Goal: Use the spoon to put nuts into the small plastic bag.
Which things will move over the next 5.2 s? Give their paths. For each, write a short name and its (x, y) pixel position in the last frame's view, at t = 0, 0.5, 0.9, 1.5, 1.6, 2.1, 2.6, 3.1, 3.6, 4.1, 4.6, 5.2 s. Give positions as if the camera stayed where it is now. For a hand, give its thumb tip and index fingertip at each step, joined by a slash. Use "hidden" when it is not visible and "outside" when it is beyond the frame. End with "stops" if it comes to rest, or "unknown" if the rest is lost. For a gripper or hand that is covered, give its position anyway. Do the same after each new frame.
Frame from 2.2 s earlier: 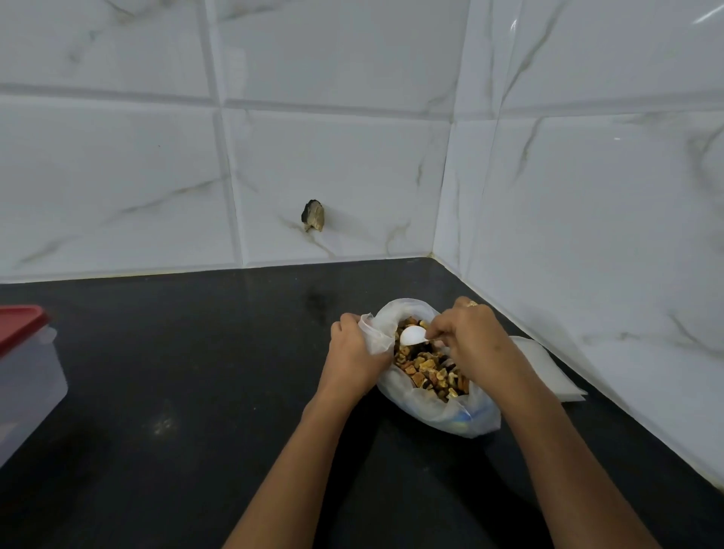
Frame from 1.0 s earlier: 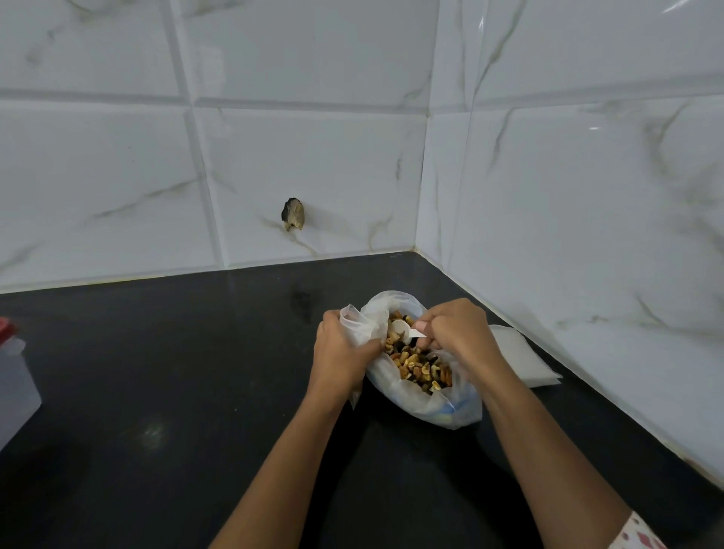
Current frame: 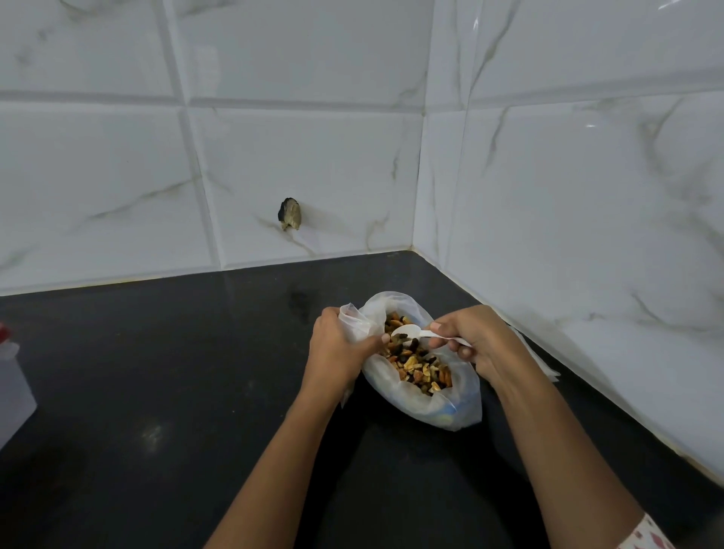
white plastic measuring spoon: (415, 333) (401, 300) (355, 305) (354, 309) (356, 311) (371, 296) (362, 326) (362, 319) (360, 305) (364, 308) stops
left hand: (388, 333)/(349, 303) (392, 335)/(360, 300) (386, 330)/(360, 300) (384, 321)/(354, 292) (384, 322)/(355, 294) (386, 323)/(358, 296) (389, 329)/(361, 299) (388, 326)/(357, 295) (387, 326)/(359, 299) stops
right hand: (436, 328)/(428, 334) (424, 299)/(411, 298) (384, 308)/(370, 298) (395, 312)/(374, 309) (398, 312)/(376, 308) (400, 296)/(387, 287) (395, 318)/(382, 325) (385, 325)/(383, 321) (384, 316)/(383, 314) (388, 319)/(386, 315) (384, 316)/(378, 305) (389, 323)/(380, 311)

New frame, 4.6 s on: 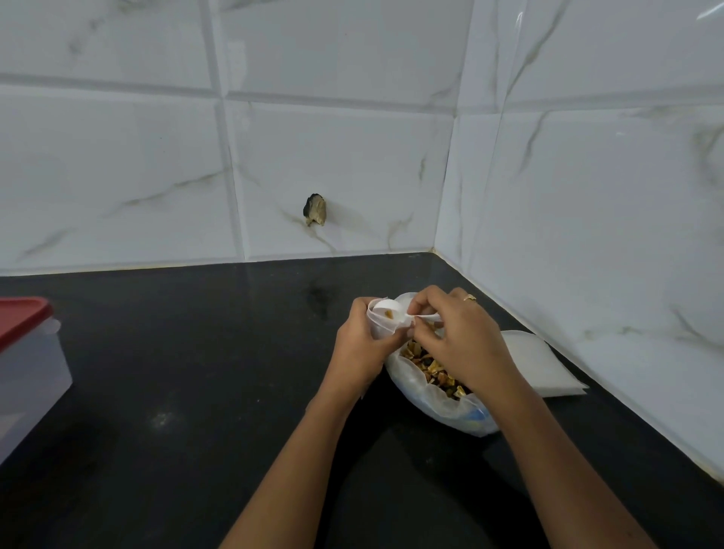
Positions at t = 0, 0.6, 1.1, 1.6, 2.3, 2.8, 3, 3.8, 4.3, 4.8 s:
white plastic measuring spoon: (394, 312) (396, 311) (402, 313) (399, 310) (441, 318) (442, 324) (443, 327) (444, 337) stops
small clear zip bag: (382, 326) (385, 326) (388, 328) (389, 327) (390, 325) (369, 319) (339, 339) (266, 356) stops
left hand: (414, 323)/(391, 297) (413, 325)/(392, 299) (415, 328)/(396, 298) (416, 329)/(392, 298) (416, 328)/(385, 296) (413, 319)/(361, 297) (372, 328)/(328, 301) (267, 320)/(271, 322) (256, 315)/(256, 332) (270, 315)/(275, 322)
right hand: (411, 316)/(406, 305) (416, 323)/(408, 311) (404, 317)/(425, 318) (412, 333)/(422, 315) (450, 328)/(455, 326) (385, 306)/(385, 296) (352, 308)/(350, 310) (295, 318)/(297, 298) (303, 319)/(306, 297) (296, 320)/(297, 319)

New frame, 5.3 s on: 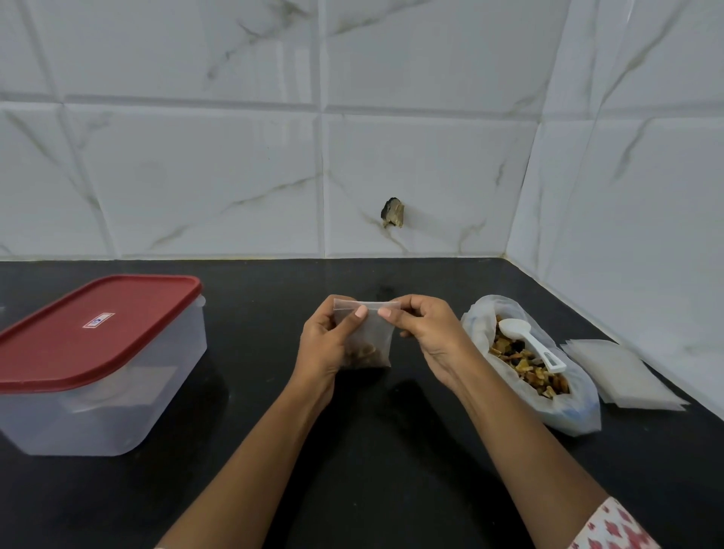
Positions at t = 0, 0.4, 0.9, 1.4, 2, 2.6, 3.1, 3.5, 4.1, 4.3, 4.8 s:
small clear zip bag: (365, 335) (365, 336) (306, 340) (274, 336) (279, 337) (266, 343) stops
small clear zip bag: hidden hidden hidden hidden hidden hidden hidden (622, 359) (626, 327) (566, 302) (454, 331)
left hand: (363, 306)/(362, 306) (347, 303)/(351, 314) (275, 302)/(289, 312) (246, 313)/(242, 309) (259, 319)/(253, 313) (400, 294)/(373, 250) (608, 341)/(598, 290) (610, 362)/(583, 317) (612, 316)/(592, 278) (537, 289)/(536, 259) (425, 310)/(439, 288)
right hand: (379, 310)/(380, 308) (378, 308)/(383, 307) (321, 306)/(325, 311) (298, 314)/(297, 319) (297, 317)/(303, 310) (443, 279)/(446, 243) (645, 350)/(619, 307) (636, 372)/(626, 355) (646, 324)/(643, 287) (579, 305)/(591, 258) (463, 288)/(464, 286)

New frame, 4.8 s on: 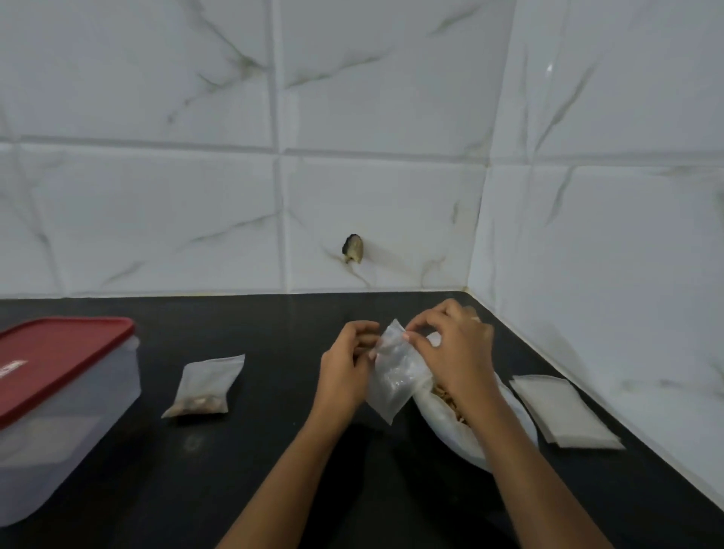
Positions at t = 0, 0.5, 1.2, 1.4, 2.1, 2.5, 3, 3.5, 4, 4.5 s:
white plastic measuring spoon: hidden hidden (470, 375) (466, 372) (474, 395) (466, 393) (476, 394) (480, 369) (422, 379) (417, 369)
small clear zip bag: (396, 370) (394, 364) (397, 378) (410, 389) (405, 398) (404, 402) (409, 398) stops
left hand: (369, 349)/(380, 327) (418, 379)/(391, 321) (438, 385)/(414, 341) (452, 402)/(432, 360) (443, 401)/(426, 364) (438, 386)/(426, 366) (445, 389)/(433, 362) (448, 403)/(430, 356) (452, 415)/(422, 356) (442, 398)/(419, 354)
right hand: (404, 326)/(406, 324) (399, 336)/(398, 331) (467, 359)/(476, 368) (468, 384)/(472, 377) (479, 422)/(488, 386) (479, 387)/(471, 396) (496, 402)/(492, 405) (503, 378)/(501, 383) (439, 376)/(427, 380) (453, 398)/(435, 383)

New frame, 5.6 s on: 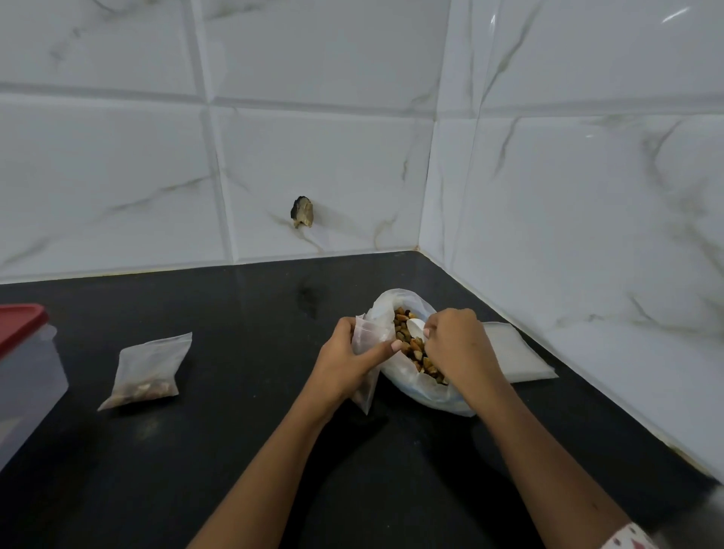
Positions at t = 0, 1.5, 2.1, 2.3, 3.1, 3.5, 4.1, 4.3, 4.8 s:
white plastic measuring spoon: (417, 328) (423, 334) (431, 323) (429, 318) (379, 327) (429, 313) (408, 322) (406, 321) (413, 333)
left hand: (399, 337)/(374, 317) (405, 337)/(382, 313) (410, 353)/(383, 312) (413, 358)/(380, 312) (403, 346)/(381, 314) (404, 343)/(379, 313) (396, 353)/(372, 320) (397, 352)/(373, 320) (402, 350)/(378, 318)
right hand: (428, 326)/(426, 325) (435, 332)/(432, 345) (451, 325)/(444, 330) (450, 319)/(440, 325) (424, 321)/(398, 319) (449, 309)/(439, 306) (427, 321)/(410, 311) (424, 326)/(410, 318) (426, 330)/(420, 337)

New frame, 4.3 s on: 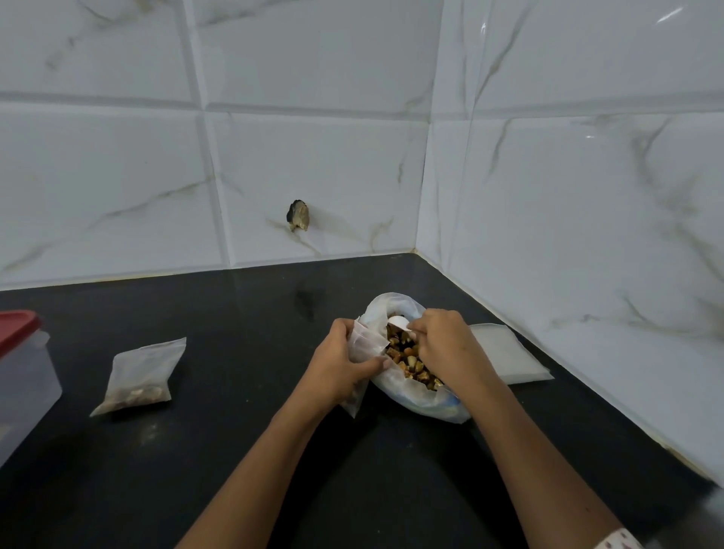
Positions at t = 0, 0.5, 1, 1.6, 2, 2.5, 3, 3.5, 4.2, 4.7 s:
white plastic measuring spoon: (400, 324) (407, 335) (420, 333) (421, 320) (390, 321) (370, 320) (377, 315) (410, 317) hidden hidden
small clear zip bag: (363, 355) (366, 355) (366, 354) (366, 351) (368, 350) (366, 349) (367, 349) (365, 348) (333, 340) (328, 343)
left hand: (390, 356)/(367, 323) (395, 353)/(371, 322) (395, 350)/(371, 317) (396, 351)/(372, 315) (399, 356)/(373, 316) (396, 349)/(370, 316) (394, 346)/(368, 315) (394, 344)/(369, 313) (359, 324)/(329, 303) (334, 313)/(326, 311)
right hand: (418, 328)/(404, 321) (420, 333)/(414, 340) (432, 331)/(429, 340) (440, 322)/(429, 332) (409, 318)/(401, 332) (402, 330)/(386, 325) (400, 321)/(389, 314) (431, 314)/(420, 310) (322, 308)/(332, 313) (352, 305)/(348, 292)

